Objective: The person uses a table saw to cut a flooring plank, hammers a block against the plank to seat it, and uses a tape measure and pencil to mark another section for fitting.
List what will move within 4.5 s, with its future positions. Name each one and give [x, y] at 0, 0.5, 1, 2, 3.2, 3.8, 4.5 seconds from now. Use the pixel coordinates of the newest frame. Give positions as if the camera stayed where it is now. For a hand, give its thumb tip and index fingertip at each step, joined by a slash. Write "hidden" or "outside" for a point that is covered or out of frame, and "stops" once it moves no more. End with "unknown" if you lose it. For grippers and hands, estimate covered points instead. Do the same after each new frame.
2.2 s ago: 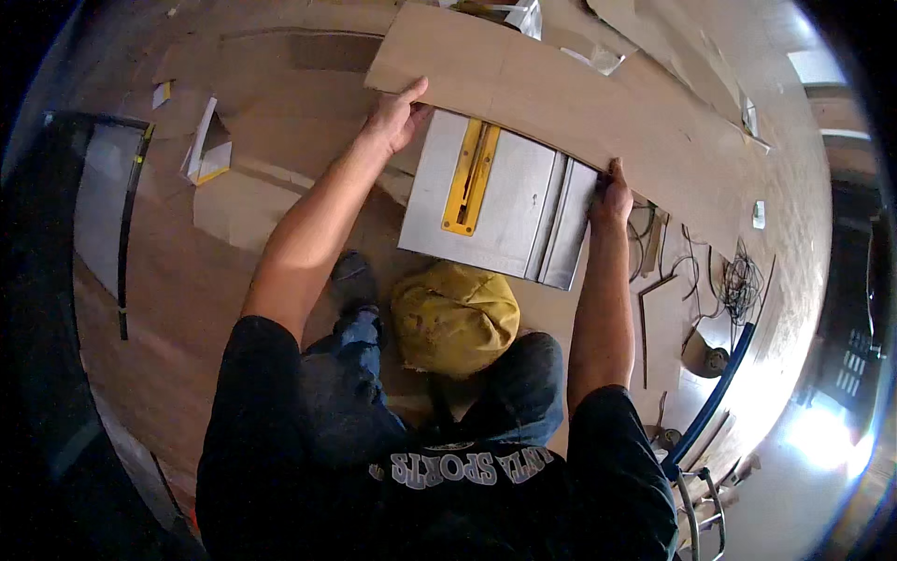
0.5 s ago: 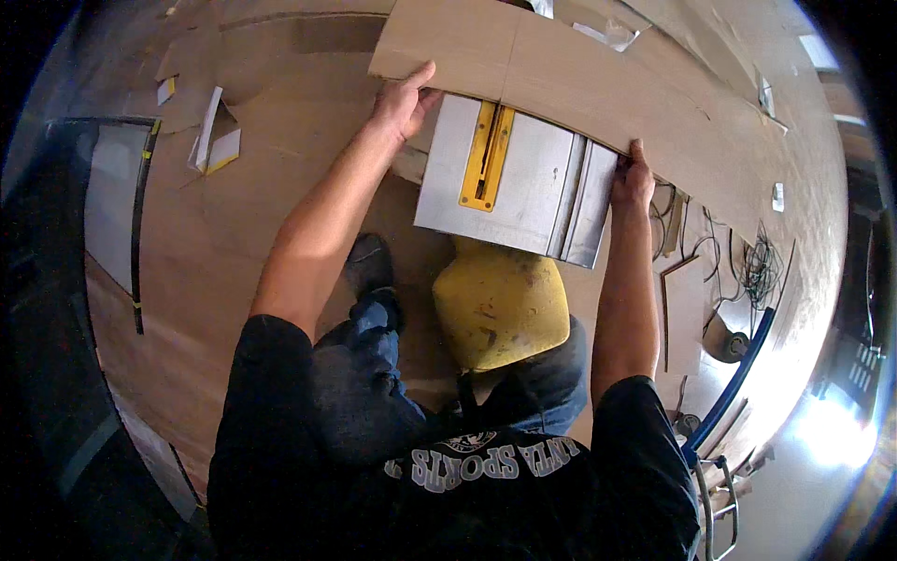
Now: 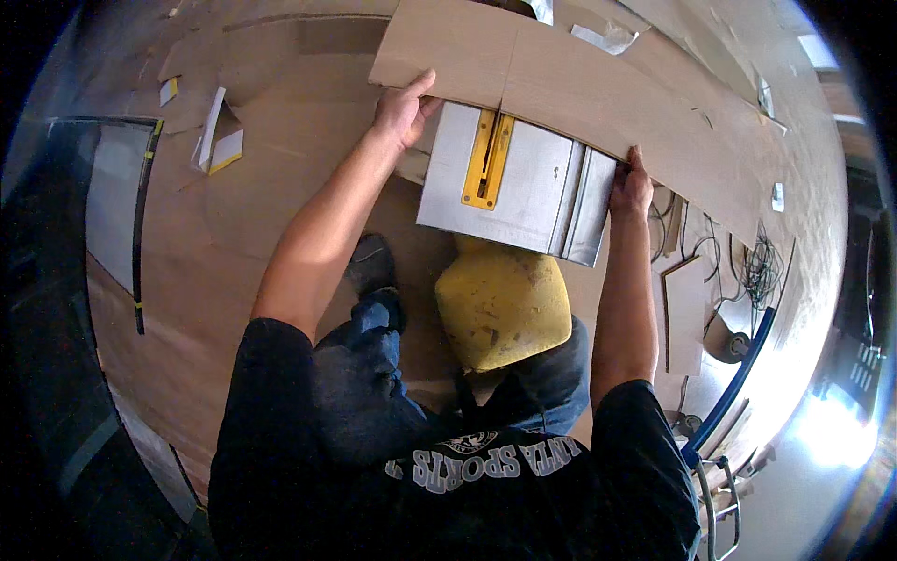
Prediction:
long wooden flooring plank: [634, 115] [640, 124] [640, 127] [640, 146] [632, 169] stops
short wooden plank offcut: [446, 50] [445, 58] [444, 66] [439, 83] [429, 104] stops
left hand: [431, 71]/[425, 64] [430, 83]/[425, 75] [428, 90]/[423, 84] [420, 112]/[416, 102] [408, 137]/[404, 127] stops
right hand: [636, 147]/[628, 146] [635, 157]/[625, 155] [636, 164]/[629, 159] [633, 182]/[624, 176] [618, 207]/[608, 203] [629, 216]/[614, 212] [626, 217]/[617, 216]

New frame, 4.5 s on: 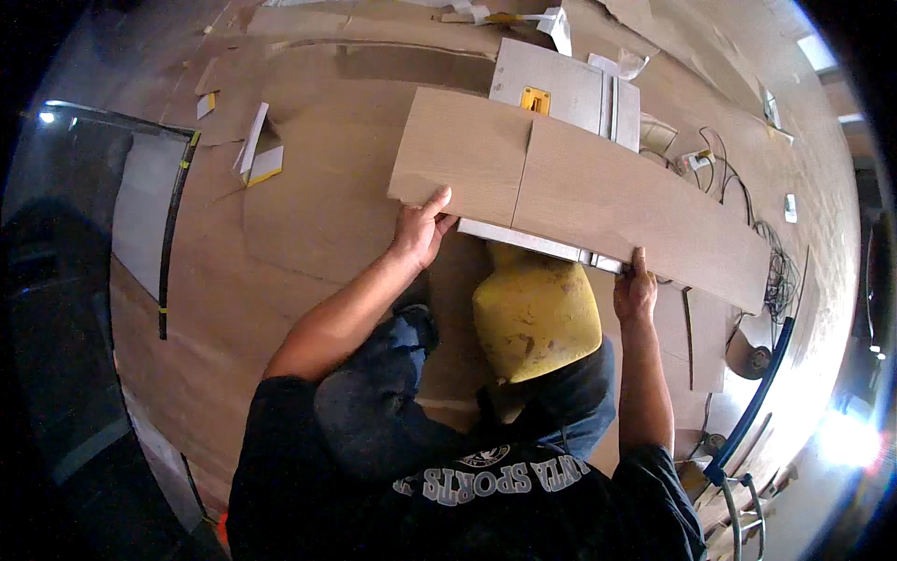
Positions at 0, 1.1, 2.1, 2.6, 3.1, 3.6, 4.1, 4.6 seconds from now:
long wooden flooring plank: [648, 210] [647, 220] [438, 60] [278, 64] [233, 218] [228, 402] [248, 450] [293, 482]
left hand: [446, 189]/[439, 180] [427, 200]/[430, 197] [335, 82]/[362, 107] [240, 136]/[258, 149] [188, 293]/[176, 286] [161, 431]/[148, 399] [206, 481]/[202, 459] [247, 512]/[248, 496]
right hand: [641, 250]/[633, 249] [636, 265]/[630, 280] [649, 41]/[632, 36] [646, 74]/[640, 72] unknown

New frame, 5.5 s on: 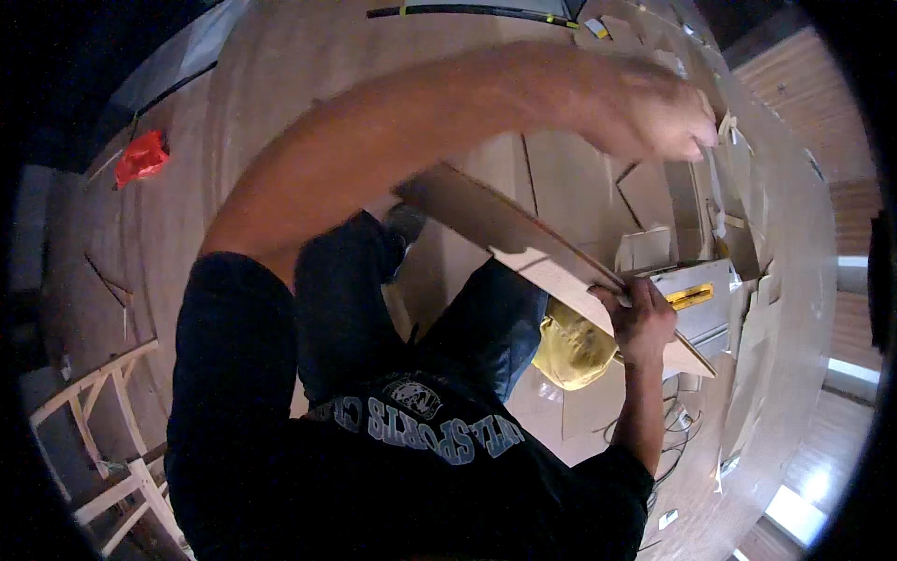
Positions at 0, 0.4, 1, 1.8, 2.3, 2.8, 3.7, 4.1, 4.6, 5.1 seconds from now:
long wooden flooring plank: [519, 245] [514, 215] [560, 103] outside [505, 49] [496, 125] outside outside stops
left hand: [677, 156]/[659, 136] [468, 172]/[461, 165] [233, 145]/[234, 138] [283, 253]/[253, 263] [274, 264]/[266, 270] [216, 117]/[219, 115] [353, 2]/[355, 3] outside stops
right hand: [594, 290]/[624, 283] [607, 282]/[631, 282] [664, 206]/[678, 210] outside [535, 67]/[547, 75] [534, 124]/[548, 144] outside outside stops

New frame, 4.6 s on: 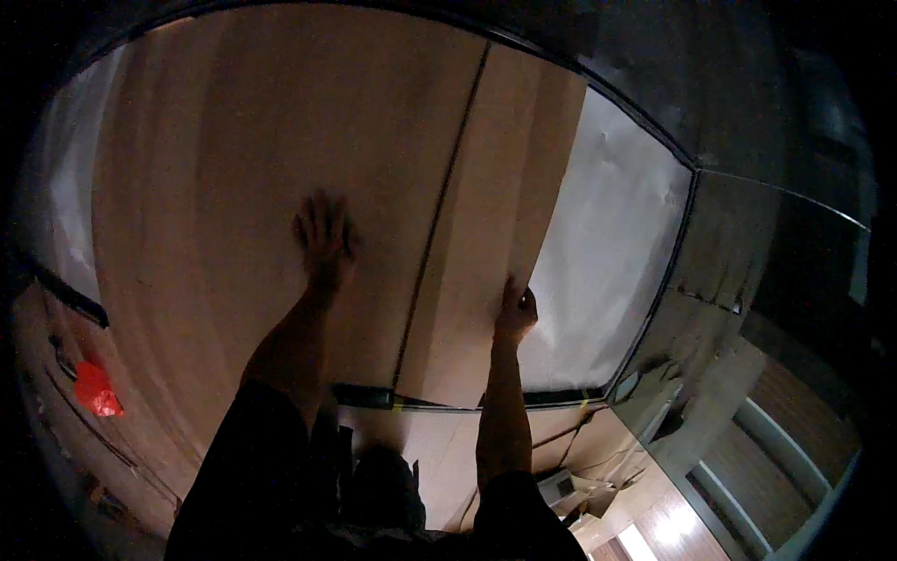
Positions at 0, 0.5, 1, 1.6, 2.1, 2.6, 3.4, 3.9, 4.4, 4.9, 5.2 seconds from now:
long wooden flooring plank: [491, 224] [487, 221] [484, 222] [484, 223] [461, 288] [448, 339] [454, 273] [472, 220] stops
right hand: [513, 279]/[514, 284] [514, 277]/[512, 280] [515, 276]/[513, 279] [512, 280]/[518, 282] [501, 271]/[514, 271] [489, 267]/[512, 276] [481, 268]/[502, 277] [369, 279]/[392, 261] [360, 290]/[381, 266] [347, 278]/[367, 258] [340, 267]/[361, 246]

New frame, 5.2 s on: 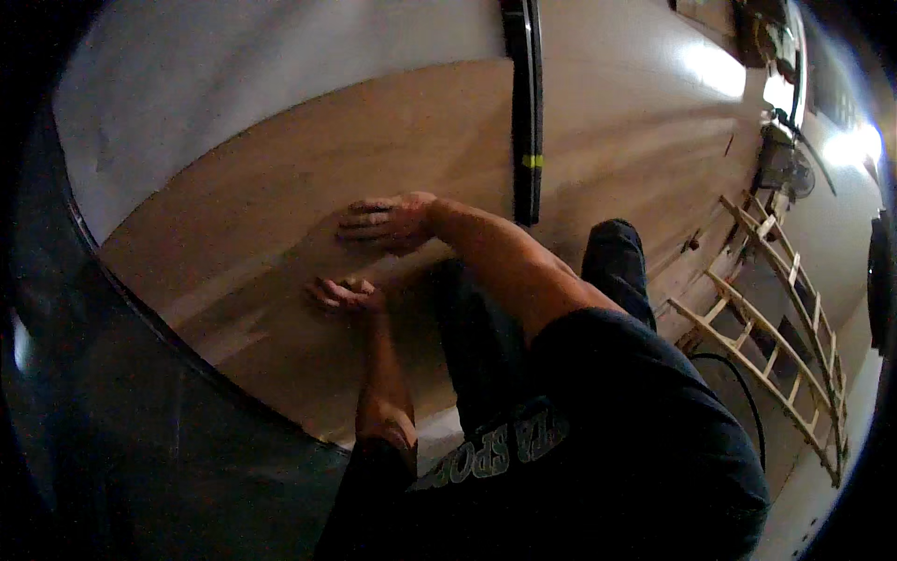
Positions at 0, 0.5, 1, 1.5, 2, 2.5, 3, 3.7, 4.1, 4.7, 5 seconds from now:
claw hammer: hidden hidden hidden [603, 431] [603, 431] [603, 431] [576, 406] [618, 385] [616, 392] [732, 406] [766, 327]
white tapping block: hidden hidden hidden [583, 390] [583, 390] [583, 390] [583, 390] [593, 373] [584, 375] [686, 360] [790, 411]
left hand: [338, 273]/[308, 272] [300, 265]/[270, 258] [462, 273]/[457, 170] [778, 508]/[815, 479] unknown
right hand: [371, 249]/[338, 241] [348, 236]/[320, 221] [590, 342]/[590, 336] [460, 373]/[462, 364] [423, 308]/[420, 298] [463, 345]/[457, 342] [501, 376]/[491, 373] [551, 364]/[536, 357] [538, 365]/[526, 371] [581, 339]/[581, 335] [662, 300]/[669, 288]

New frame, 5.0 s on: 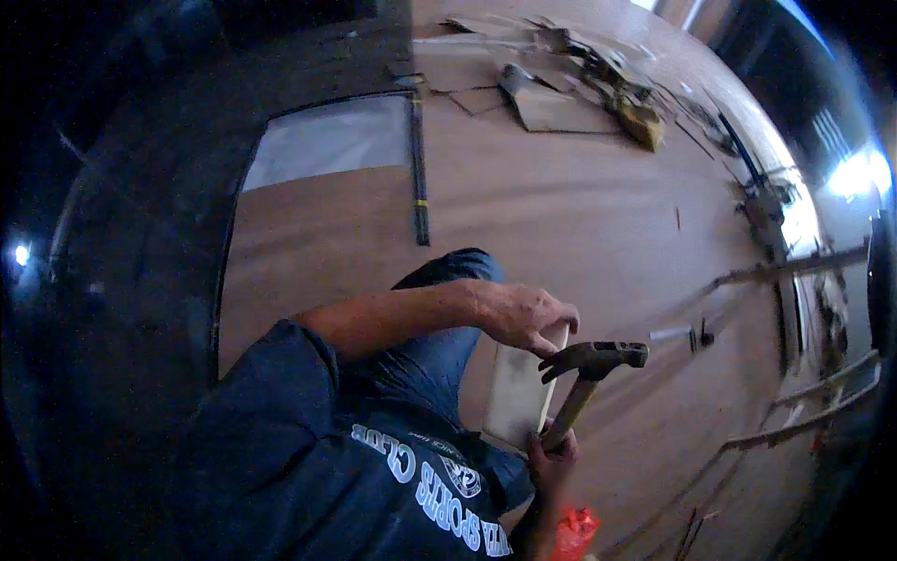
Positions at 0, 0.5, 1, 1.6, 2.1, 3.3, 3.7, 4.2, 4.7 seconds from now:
claw hammer: [580, 388] [672, 472] [420, 333] [431, 319] [436, 312] [356, 169] [350, 172] [355, 181] [392, 170]
white tapping block: [521, 388] [455, 188] [290, 311] [317, 224] [311, 222] [313, 220] [306, 225] [307, 222] [309, 207]
left hand: [552, 363]/[568, 331] [334, 137]/[340, 118] [252, 346]/[260, 347] [293, 206]/[293, 213] [297, 209]/[297, 215] [303, 214]/[296, 206] [299, 217]/[298, 215] [302, 216]/[302, 211] [314, 222]/[304, 211]
right hand: [529, 435]/[541, 429] [615, 437]/[612, 424] [469, 369]/[466, 355] [488, 373]/[490, 365] [451, 324]/[455, 318] [355, 163]/[347, 156] [353, 166]/[347, 159] [363, 178]/[357, 170] [399, 162]/[402, 153]

